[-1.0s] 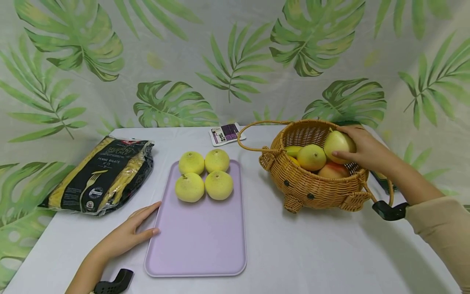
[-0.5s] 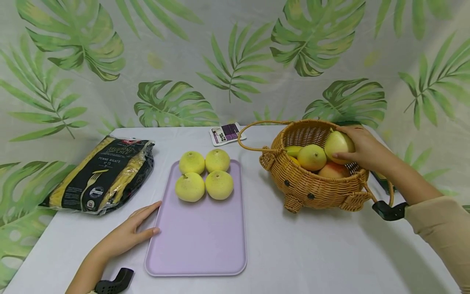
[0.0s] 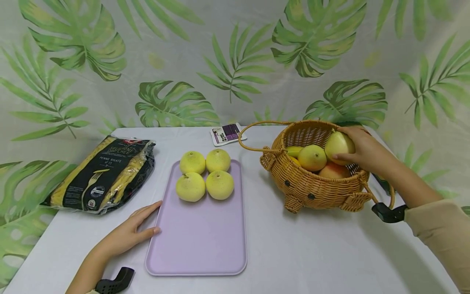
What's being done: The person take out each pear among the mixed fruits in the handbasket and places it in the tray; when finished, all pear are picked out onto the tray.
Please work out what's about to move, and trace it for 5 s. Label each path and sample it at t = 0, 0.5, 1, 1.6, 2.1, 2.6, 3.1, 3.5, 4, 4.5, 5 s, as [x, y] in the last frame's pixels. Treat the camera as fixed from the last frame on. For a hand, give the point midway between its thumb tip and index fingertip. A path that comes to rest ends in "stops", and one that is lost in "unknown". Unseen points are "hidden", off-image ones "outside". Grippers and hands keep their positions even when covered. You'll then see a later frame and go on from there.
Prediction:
yellow pear: [339, 148] [340, 143] [337, 138] [248, 196] [209, 219] [196, 219] [188, 215] stops
right hand: [337, 142] [339, 138] [339, 138] [251, 195] [209, 215] [195, 215] [190, 214] [200, 204] [277, 181] [345, 142] [345, 129]

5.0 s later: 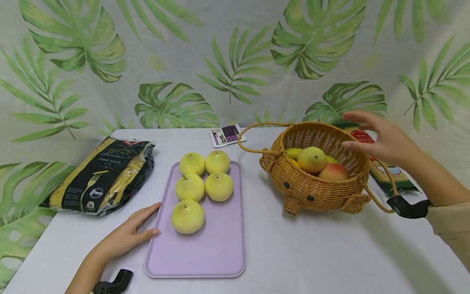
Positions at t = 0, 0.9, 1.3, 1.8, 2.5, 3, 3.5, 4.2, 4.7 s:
yellow pear: [311, 160] [311, 160] [311, 160] [311, 160] [311, 160] [311, 160] [317, 148] [290, 165] hidden
right hand: [344, 130] [321, 145] [317, 151] [314, 154] [310, 152] [308, 153] [317, 139] [291, 159] unknown

